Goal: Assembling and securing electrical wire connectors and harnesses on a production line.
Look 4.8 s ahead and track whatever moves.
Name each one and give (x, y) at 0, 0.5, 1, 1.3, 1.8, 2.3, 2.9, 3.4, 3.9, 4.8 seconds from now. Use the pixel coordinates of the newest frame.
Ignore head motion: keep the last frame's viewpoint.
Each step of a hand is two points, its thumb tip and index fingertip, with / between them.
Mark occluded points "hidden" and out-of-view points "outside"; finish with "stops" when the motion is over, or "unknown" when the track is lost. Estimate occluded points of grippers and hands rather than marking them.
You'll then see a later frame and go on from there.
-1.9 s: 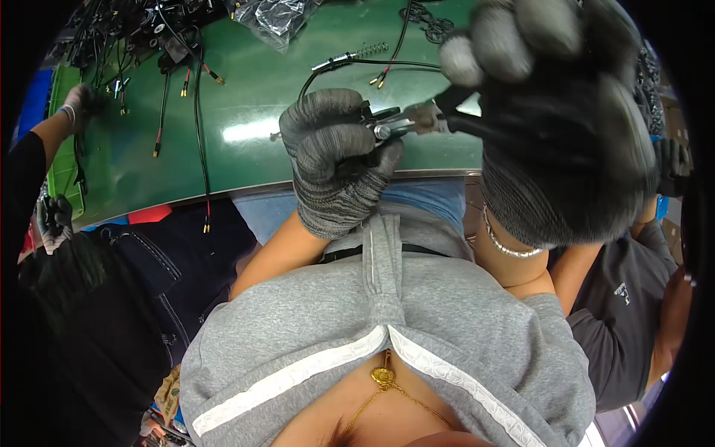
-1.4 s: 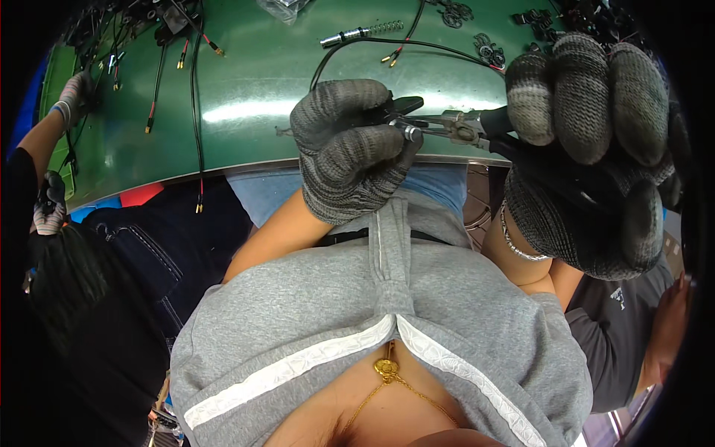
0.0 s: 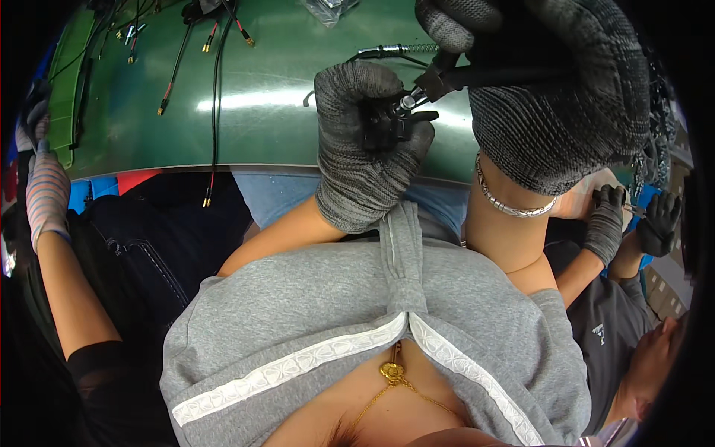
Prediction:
black-handled pliers: (469, 74) (521, 122) hidden hidden hidden hidden hidden (532, 208) (523, 202) (610, 171)
black plastic housing with cable: (391, 121) (413, 134) (342, 135) (409, 145) (410, 137) (412, 149) (410, 146) (419, 164) (412, 166) (454, 104)
left hand: (432, 136)/(389, 81) (442, 146)/(414, 95) (115, 21)/(110, 23) (442, 156)/(427, 96) (448, 162)/(422, 98) (439, 166)/(429, 114) (455, 167)/(420, 103) (453, 194)/(425, 137) (441, 187)/(424, 149) (479, 122)/(455, 76)
right hand: (584, 137)/(588, 33) (521, 85)/(525, 26) (433, 116)/(447, 47) (625, 216)/(639, 83) (560, 70)/(570, 62) (448, 156)/(451, 123) (431, 131)/(451, 81) unknown

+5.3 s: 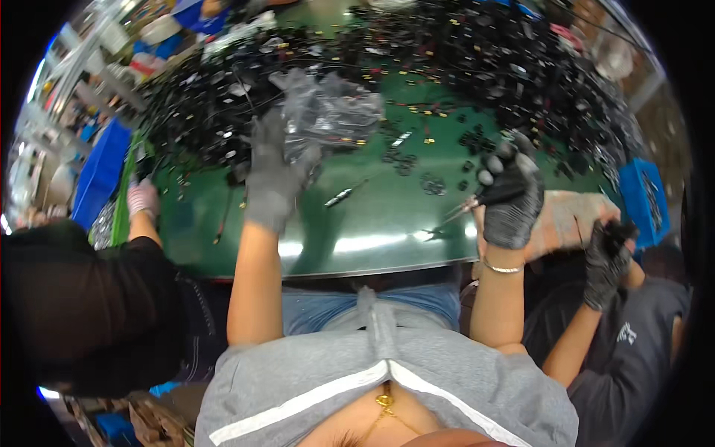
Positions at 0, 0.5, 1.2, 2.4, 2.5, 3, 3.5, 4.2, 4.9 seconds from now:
black-handled pliers: (483, 199) hidden hidden hidden hidden hidden (433, 159) (437, 161) (439, 143)
black plastic housing with cable: hidden hidden (398, 111) (312, 232) (316, 233) (314, 239) (312, 225) (319, 228) (322, 233)
metal pin with spring: (344, 194) (344, 194) (344, 194) (334, 175) (322, 191) (309, 227) (311, 218) (321, 223) (325, 225)
left hand: (316, 149)/(288, 114) (337, 222)/(333, 208) (362, 228)/(328, 182) (330, 253)/(313, 207) (337, 255)/(320, 207) (335, 260)/(319, 212) (330, 227)/(311, 207) (340, 233)/(321, 208) (343, 235)/(324, 211)
right hand: (523, 160)/(519, 135) (485, 92)/(490, 80) (384, 144)/(373, 103) (326, 165)/(320, 145) (319, 179)/(316, 149) (365, 211)/(359, 170) (441, 125)/(454, 95) (448, 125)/(460, 97) (435, 113)/(443, 85)

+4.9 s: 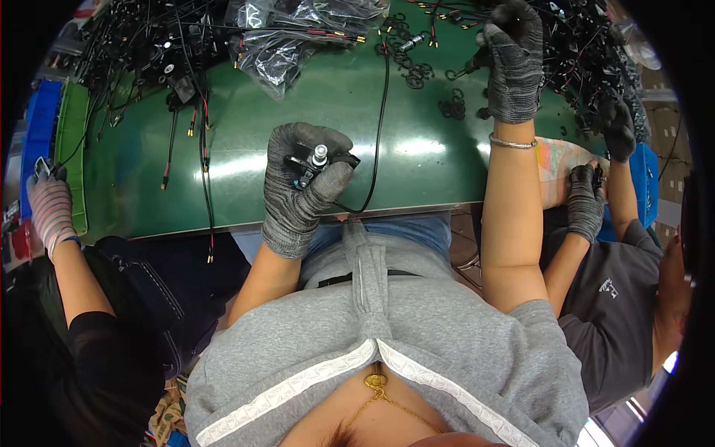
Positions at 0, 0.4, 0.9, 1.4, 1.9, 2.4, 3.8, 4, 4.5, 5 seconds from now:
black-handled pliers: (480, 60) (490, 62) (492, 56) (482, 64) (486, 52) (490, 62) (392, 210) (397, 209) hidden hidden
black plastic housing with cable: (316, 168) (316, 170) (319, 166) (324, 167) (333, 168) (341, 167) (356, 204) (351, 195) (344, 176) (360, 178)
metal pin with spring: (320, 155) (318, 158) (321, 155) (328, 153) (337, 153) (342, 153) (373, 187) (363, 178) (345, 166) (365, 171)
left hand: (350, 172)/(317, 135) (349, 172)/(316, 136) (356, 171)/(322, 136) (359, 170)/(327, 134) (365, 173)/(335, 139) (377, 174)/(341, 135) (413, 195)/(353, 173) (400, 179)/(344, 161) (396, 182)/(339, 149) (413, 194)/(356, 159)
right hand: (484, 24)/outside (507, 30)/(526, 6) (511, 16)/(521, 4) (499, 27)/(520, 15) (489, 7)/outside (501, 28)/(509, 11) (486, 193)/(493, 78) (468, 209)/(468, 119) (562, 80)/(558, 67) (453, 133)/(455, 104)

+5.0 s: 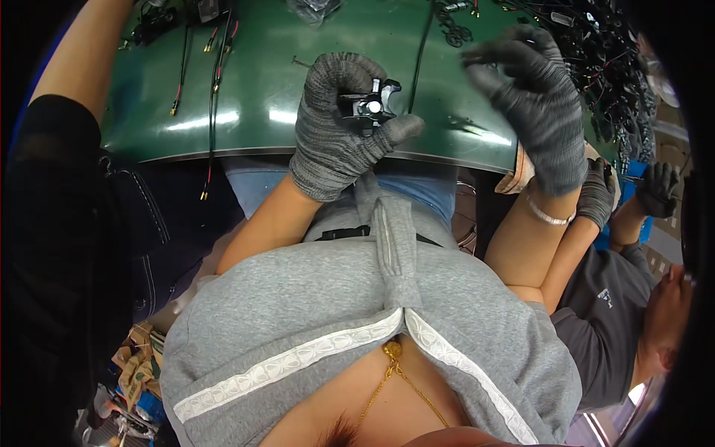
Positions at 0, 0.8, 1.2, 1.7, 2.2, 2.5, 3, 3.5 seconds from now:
black-handled pliers: hidden hidden (506, 103) (503, 162) (526, 196) (508, 157) (503, 133) (474, 143)
black plastic housing with cable: (369, 107) (358, 105) (377, 116) (394, 154) (409, 165) (401, 154) (394, 142) (403, 146)
left hand: (422, 134)/(368, 86) (400, 123)/(363, 77) (427, 143)/(382, 90) (446, 181)/(406, 130) (454, 187)/(430, 147) (454, 183)/(406, 140) (452, 184)/(396, 109) (457, 184)/(411, 110)
right hand: (471, 80)/(475, 53) (372, 105)/(387, 82) (622, 95)/(618, 58) (650, 194)/(672, 168) (629, 253)/(661, 190) (626, 209)/(646, 126) (636, 191)/(651, 97) (620, 192)/(619, 72)

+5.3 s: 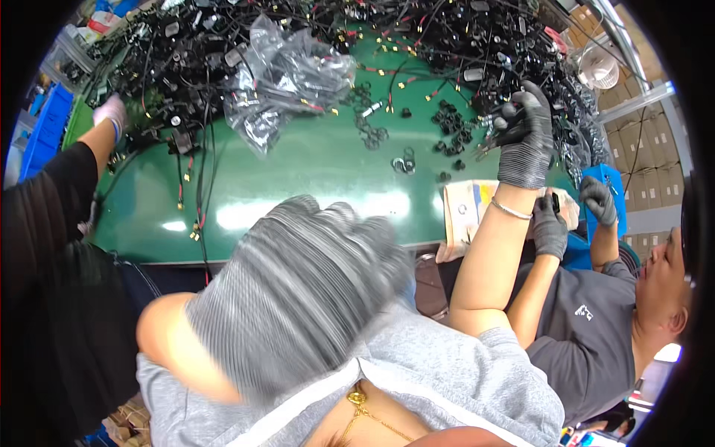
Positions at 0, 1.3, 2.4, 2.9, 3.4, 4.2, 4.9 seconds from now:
black plastic housing with cable: hidden hidden (237, 177) (248, 178) (240, 176) (249, 177) (252, 181)
left hand: (225, 124)/(229, 103) (276, 143)/(271, 129) (271, 189)/(245, 155) (271, 195)/(250, 158) (269, 192)/(250, 153) (285, 193)/(257, 154) (287, 194)/(263, 156)
right hand: (535, 93)/(532, 83) outside (373, 101)/(370, 81) (459, 99)/(457, 93) (488, 106)/(495, 105) (485, 148)/(492, 142) (480, 153)/(484, 146)

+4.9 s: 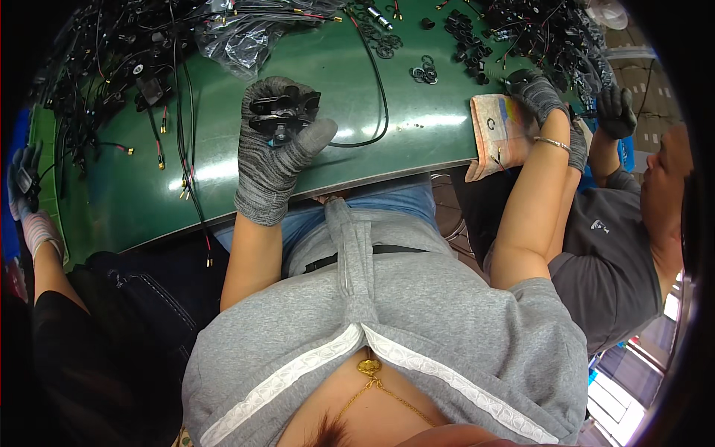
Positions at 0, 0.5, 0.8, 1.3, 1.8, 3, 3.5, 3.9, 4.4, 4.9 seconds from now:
black-handled pliers: hidden hidden hidden hidden (493, 64) (449, 35) (445, 34) (480, 41) (369, 117) (329, 115)
black plastic housing with cable: (283, 116) (300, 119) (315, 122) (372, 159) (267, 156) (266, 116) (277, 124) (305, 133) (311, 147) (309, 155)
metal pin with spring: hidden (429, 52) (358, 128) (391, 158) (245, 140) (267, 93) (279, 101) (313, 118) (331, 136) (326, 139)
left hand: (328, 127)/(293, 86) (353, 140)/(302, 87) (357, 134)/(312, 94) (364, 151)/(372, 124) (302, 162)/(253, 102) (303, 110)/(248, 79) (316, 119)/(259, 87) (352, 141)/(290, 88) (362, 158)/(313, 105) (357, 148)/(304, 124)
right hand: (508, 86)/(511, 79) (454, 79)/(445, 52) (382, 141)/(370, 116) (413, 169)/(399, 146) (556, 45)/(586, 14) (478, 3)/outside outside (516, 14)/outside (451, 45)/outside (400, 37)/outside

